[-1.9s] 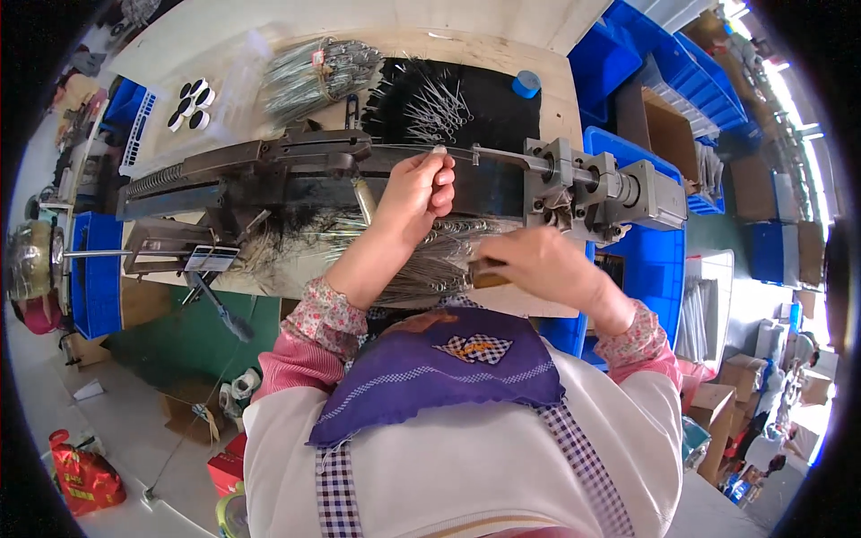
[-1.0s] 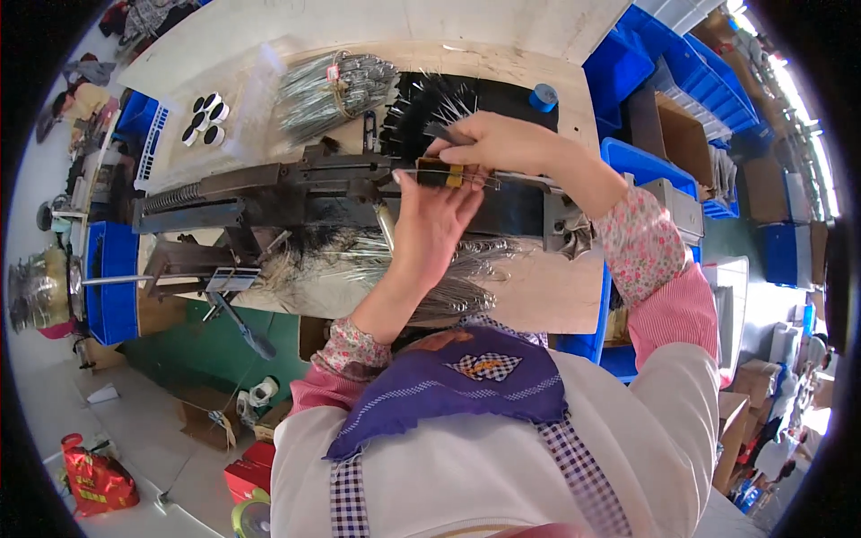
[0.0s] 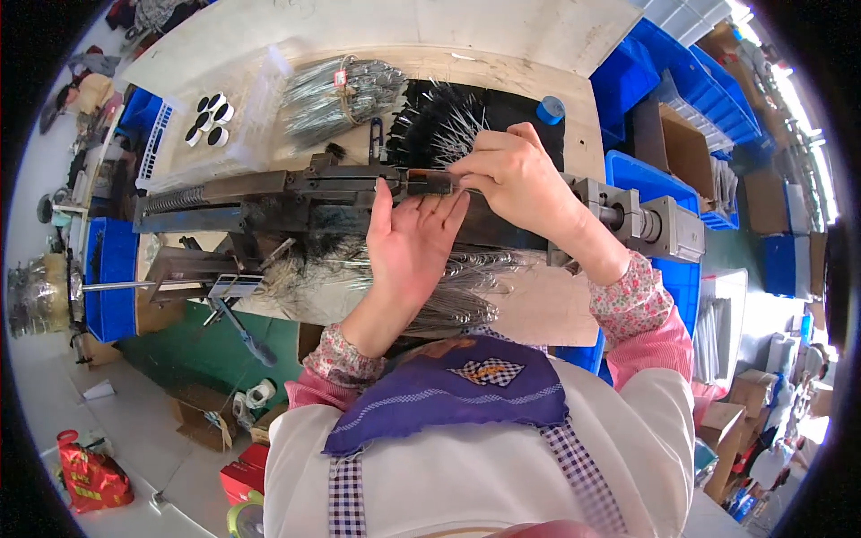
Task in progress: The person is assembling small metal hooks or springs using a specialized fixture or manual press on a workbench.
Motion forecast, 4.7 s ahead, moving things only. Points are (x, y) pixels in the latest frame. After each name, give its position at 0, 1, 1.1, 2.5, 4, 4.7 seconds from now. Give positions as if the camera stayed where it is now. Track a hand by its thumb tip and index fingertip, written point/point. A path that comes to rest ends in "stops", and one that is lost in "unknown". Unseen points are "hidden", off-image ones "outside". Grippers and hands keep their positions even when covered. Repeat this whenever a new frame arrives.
yellow bristle holder: (430, 180) (430, 189) (421, 180) (491, 210) stops
flat metal comb: (433, 179) (420, 180) (412, 196) (505, 291) (480, 212) hidden
looped wire brush stem: (430, 186) (430, 186) (430, 186) (430, 186) (464, 200) (445, 133)
looped wire brush stem: hidden hidden hidden hidden (442, 228) (480, 250)
left hand: (373, 187)/(431, 196) (365, 193)/(432, 187) (363, 194)/(433, 186) (355, 308)/(357, 273) (443, 258)/(450, 273) (448, 276)/(437, 276)
right hand: (469, 181)/(460, 175) (454, 184)/(437, 181) (452, 184)/(437, 181) (503, 294)/(510, 283) (499, 209)/(485, 190) (473, 142)/(473, 136)

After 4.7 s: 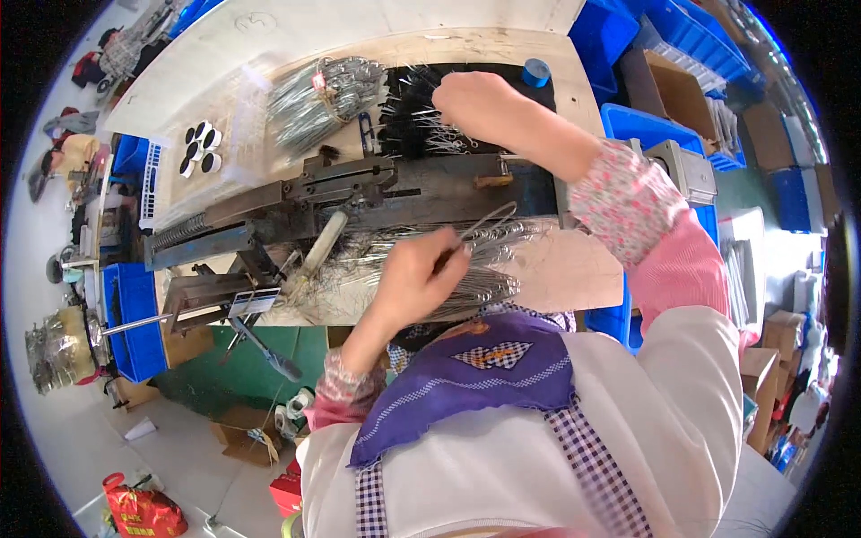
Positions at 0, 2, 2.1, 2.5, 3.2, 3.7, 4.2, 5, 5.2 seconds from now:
yellow bristle holder: (494, 180) (494, 180) (494, 180) (494, 180) (499, 162) (505, 143) (444, 165) (440, 168) (427, 171)
flat metal comb: hidden (392, 169) (380, 179) hidden hidden (512, 125) (447, 132) (440, 144) (414, 159)
looped wire brush stem: (484, 223) (405, 166) (393, 179) (445, 167) (445, 167) (442, 168) (435, 169) stops
pale metal clamp lever: (324, 242) (354, 216) (402, 227) stops
left hand: (457, 255)/(446, 257) (332, 216)/(361, 204) (391, 235)/(388, 219) (288, 279)/(306, 281) (482, 196)/(494, 220) (455, 166)/(468, 184) (426, 170)/(445, 183) (374, 179)/(448, 151) (361, 181)/(432, 156)
right hand: (458, 117)/(456, 111) (413, 170)/(408, 165) (408, 175)/(402, 170) (488, 212)/(474, 192) (501, 198)/(502, 191) (524, 142)/(516, 132) (446, 156)/(437, 154) (460, 156)/(446, 148) (436, 158)/(425, 153)

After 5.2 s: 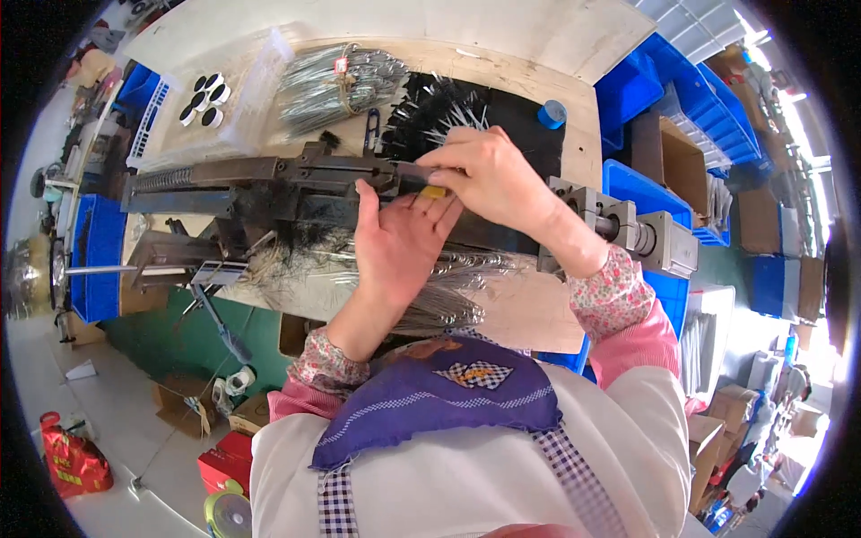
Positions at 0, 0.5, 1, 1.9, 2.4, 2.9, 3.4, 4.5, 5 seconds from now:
yellow bristle holder: (428, 187) (421, 184) (423, 182) (414, 175) (440, 193) (496, 244) stops
flat metal comb: (418, 172) (421, 168) (421, 174) hidden hidden (448, 284) (629, 240) hidden (472, 199)
looped wire brush stem: (434, 189) (434, 189) (434, 189) (434, 189) (434, 189) (434, 189) (434, 189) (449, 106) hidden
looped wire brush stem: hidden hidden hidden hidden hidden hidden (544, 240) (449, 276) (450, 192)
blue-handled feeder lever: (237, 347) (237, 347) (237, 347) (237, 347) (237, 347) (219, 325) (249, 344) stops
left hand: (360, 180)/(436, 173) (361, 183)/(431, 178) (360, 185)/(428, 177) (357, 185)/(415, 191) (415, 195)/(436, 188) (242, 322)/(201, 308) (323, 304)/(271, 263) (423, 281)/(428, 288) (440, 192)/(434, 187)
right hand: (440, 177)/(430, 169) (454, 174)/(437, 164) (446, 174)/(431, 164) (454, 201)/(440, 171) (481, 267)/(473, 248) (448, 288)/(446, 276) (577, 226)/(576, 216) (472, 133)/(467, 124) (463, 207)/(464, 189)

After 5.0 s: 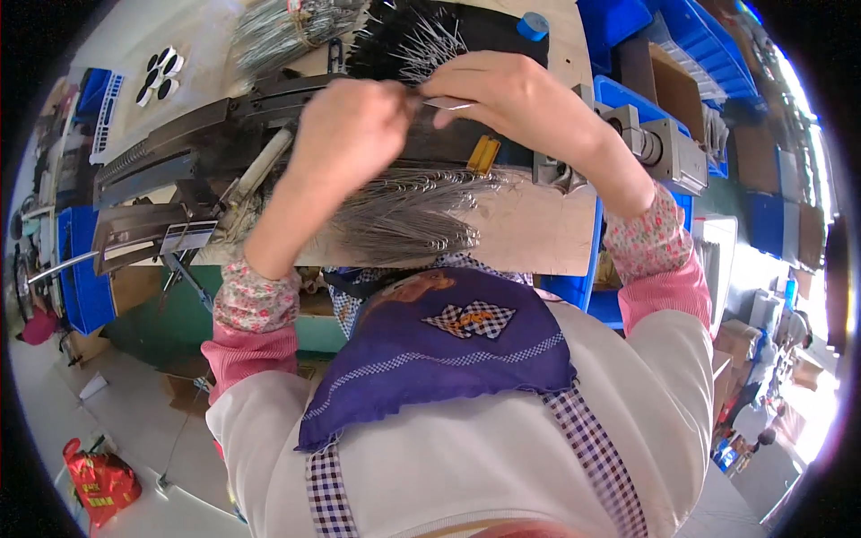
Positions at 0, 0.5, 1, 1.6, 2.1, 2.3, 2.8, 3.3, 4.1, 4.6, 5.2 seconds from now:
yellow bristle holder: (483, 153) (483, 153) (483, 153) (456, 143) (439, 136) (442, 125) (441, 134) (474, 211) (408, 94) (395, 95) (392, 91)
flat metal comb: (451, 105) (416, 94) (387, 87) (409, 127) hidden hidden hidden (474, 199) (423, 55) (414, 77) (396, 87)
looped wire brush stem: (424, 102) (444, 95) (381, 89) (397, 91) (412, 93) (412, 93) (412, 93) (419, 95) (410, 98) stops
pale metal clamp lever: (262, 164) (262, 164) (262, 164) (355, 166) stops
blue-handled feeder lever: (207, 301) (207, 301) (207, 301) (207, 301) (209, 292) (226, 300) stops
left hand: (413, 104)/(406, 102) (428, 104)/(416, 105) (333, 160)/(372, 185) (374, 193)/(357, 182) (238, 271)/(217, 272) (228, 220)/(246, 214) (249, 190)/(269, 189) (415, 94)/(429, 114) (367, 90)/(439, 89) (326, 109)/(405, 91) (319, 103)/(399, 92)
right hand: (441, 115)/(440, 95) (455, 95)/(452, 76) (377, 94)/(376, 81) (424, 131)/(424, 117) (442, 132)/(446, 121) (443, 129)/(461, 111) (445, 137)/(459, 128) (496, 193)/(493, 179) (410, 77)/(403, 73) (434, 84)/(421, 75) (439, 86)/(426, 81)

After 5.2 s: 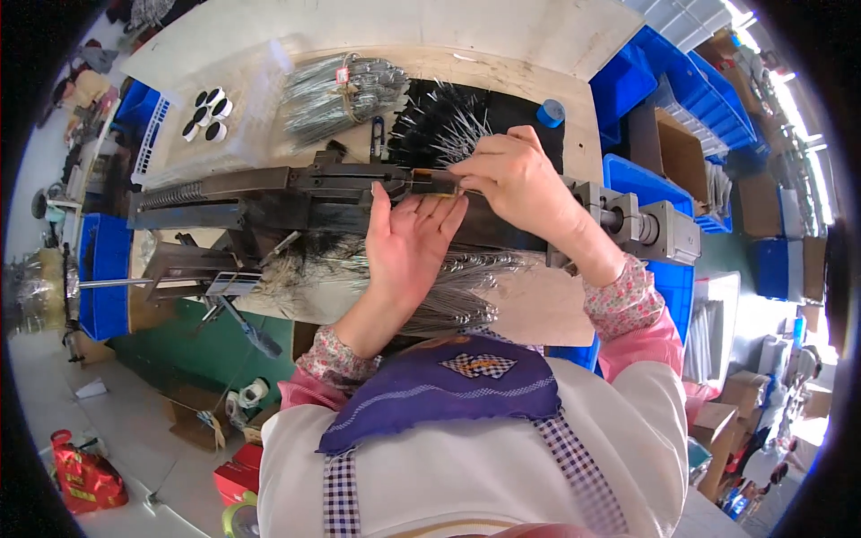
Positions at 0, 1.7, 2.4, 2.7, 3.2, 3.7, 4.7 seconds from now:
yellow bristle holder: (435, 183) (433, 184) (423, 175) (423, 178) (467, 211) stops
flat metal comb: (437, 178) (435, 174) (462, 198) (473, 208) (488, 222) (501, 230) (501, 230)
looped wire brush stem: (433, 187) (433, 187) (433, 187) (433, 187) (433, 187) (451, 185) (463, 143)
pale metal clamp lever: (400, 243) (400, 243) (400, 243) (400, 243) (400, 243) (411, 230) (326, 238)
left hand: (372, 184)/(440, 183) (372, 182)/(437, 174) (369, 183)/(424, 196) (380, 179)/(433, 179) (427, 244)/(446, 231) (418, 230)/(426, 241) (436, 170)/(445, 147)
right hand: (473, 180)/(463, 175) (457, 175)/(451, 169) (464, 207)/(444, 172) (467, 215)/(457, 175) (497, 247)/(495, 212) (495, 209)/(495, 196) (505, 173)/(492, 171)

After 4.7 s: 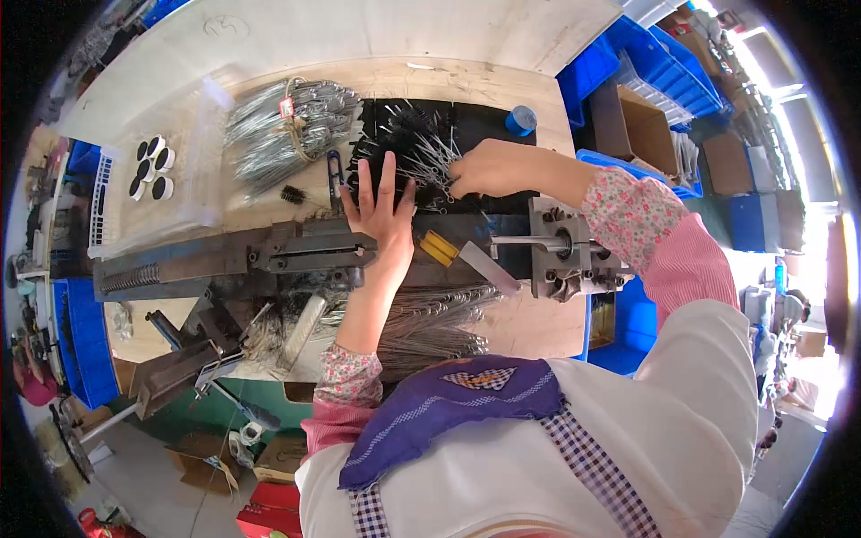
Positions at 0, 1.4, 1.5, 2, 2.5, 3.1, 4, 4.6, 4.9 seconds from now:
small black bristle brush: (295, 195) (270, 191) (240, 161) (455, 272) (571, 289) (593, 327) (587, 346) (577, 287) (491, 225)
steel ruler: hidden hidden hidden hidden hidden hidden hidden (612, 437) (553, 276)
left hand: (405, 203)/(412, 177) (410, 327)/(417, 299) (410, 335)/(416, 312) (448, 316)/(459, 300) (539, 316)/(546, 303) (554, 356)/(562, 341) (560, 363)/(562, 357) (551, 320)/(559, 301) (488, 273)/(493, 248)
right hand: (478, 194)/(464, 193) (286, 198)/(289, 185) (257, 170)/(265, 156) (457, 298)/(472, 307) (628, 330)/(614, 322) (598, 388)/(595, 386) (570, 426)/(571, 423) (626, 413)/(634, 411) (562, 352)/(572, 331)

